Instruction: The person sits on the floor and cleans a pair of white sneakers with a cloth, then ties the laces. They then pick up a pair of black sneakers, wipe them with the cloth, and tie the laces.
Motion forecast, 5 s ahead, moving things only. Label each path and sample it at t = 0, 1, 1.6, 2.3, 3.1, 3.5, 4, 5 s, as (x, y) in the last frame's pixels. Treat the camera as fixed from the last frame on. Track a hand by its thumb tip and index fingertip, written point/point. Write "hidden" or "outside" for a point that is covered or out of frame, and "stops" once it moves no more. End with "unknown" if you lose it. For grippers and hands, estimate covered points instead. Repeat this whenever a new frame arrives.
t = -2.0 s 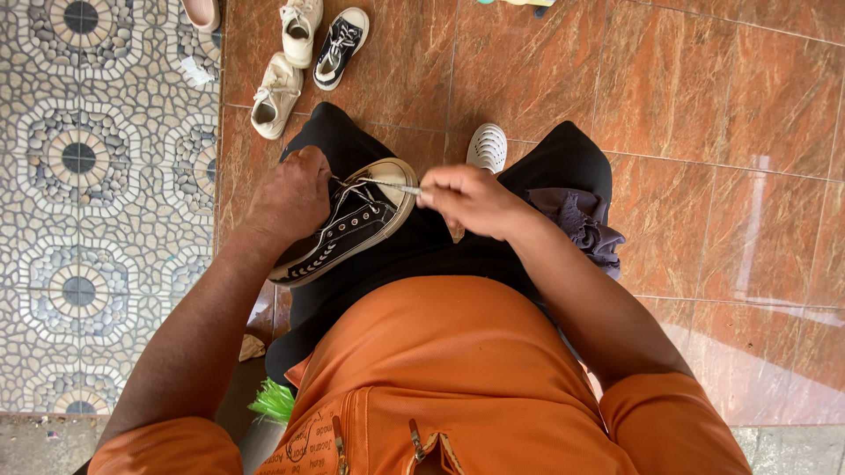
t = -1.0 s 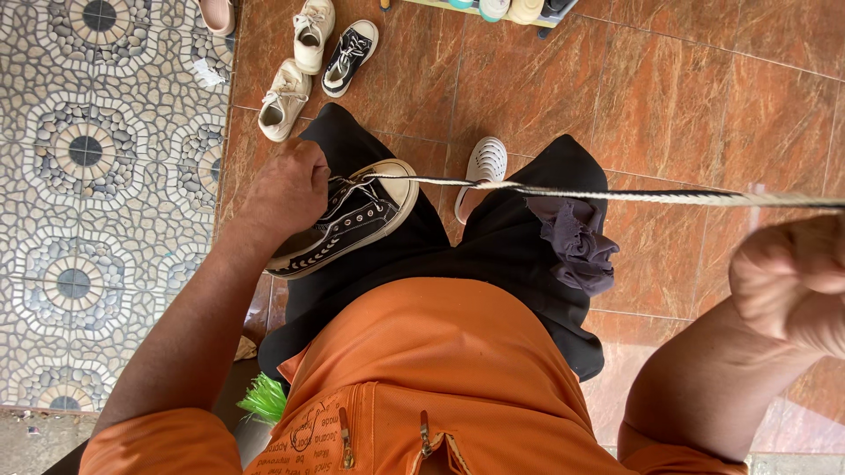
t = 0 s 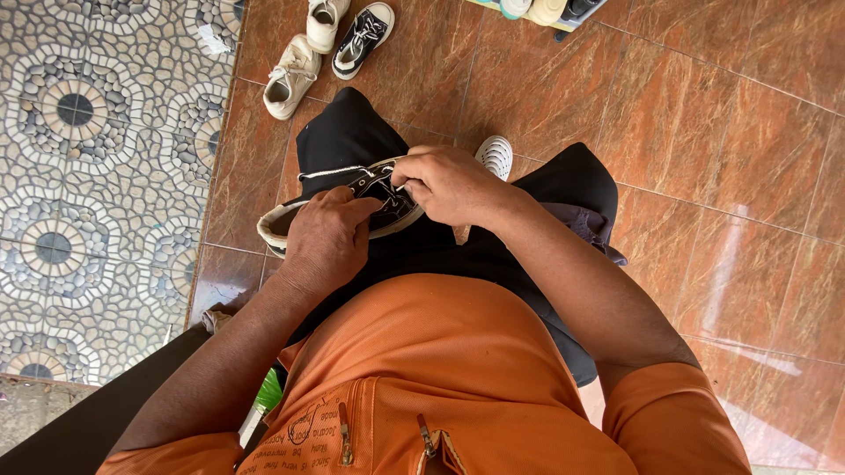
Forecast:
black canvas sneaker with white toe cap: (359, 201) (355, 204) (356, 204) (357, 206) (355, 204) (352, 203) (361, 209) (360, 223)
black and white shoelace: (385, 181) (378, 213) (374, 212) (377, 214) (367, 202) (413, 212) (571, 244) (400, 206)
left hand: (363, 219)/(377, 206) (362, 217)/(365, 208) (363, 214)/(364, 209) (368, 217)/(366, 210) (359, 215)/(362, 206) (358, 216)/(356, 210) (368, 229)/(362, 226) (349, 206)/(358, 190)
right hand: (406, 188)/(399, 187) (393, 209)/(389, 216) (393, 210)/(392, 216) (410, 211)/(397, 214) (380, 211)/(384, 210) (482, 200)/(479, 210) outside (416, 203)/(410, 197)

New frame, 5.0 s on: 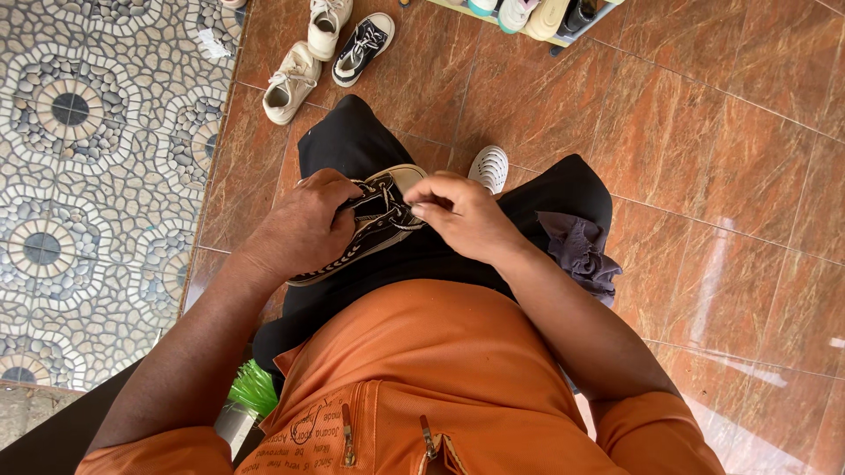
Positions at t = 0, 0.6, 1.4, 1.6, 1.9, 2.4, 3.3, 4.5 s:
black canvas sneaker with white toe cap: (359, 228) (347, 237) (344, 241) (348, 236) (346, 228) (345, 227) (349, 220) (352, 216)
black and white shoelace: (399, 212) (355, 190) (357, 201) (373, 200) (341, 185) (210, 160) (355, 192) (510, 168)
left hand: (348, 211)/(357, 195) (340, 196)/(343, 174) (351, 199)/(355, 200) (343, 193)/(347, 197) (290, 166)/(291, 163) (18, 130)/(28, 128) (365, 251)/(368, 232) (348, 232)/(349, 220)
right hand: (415, 209)/(409, 203) (370, 198)/(376, 192) (363, 197)/(372, 196) (390, 160)/(395, 155) (390, 186)/(393, 173) (393, 195)/(396, 182) (375, 173)/(387, 184) (665, 89)/(654, 68)

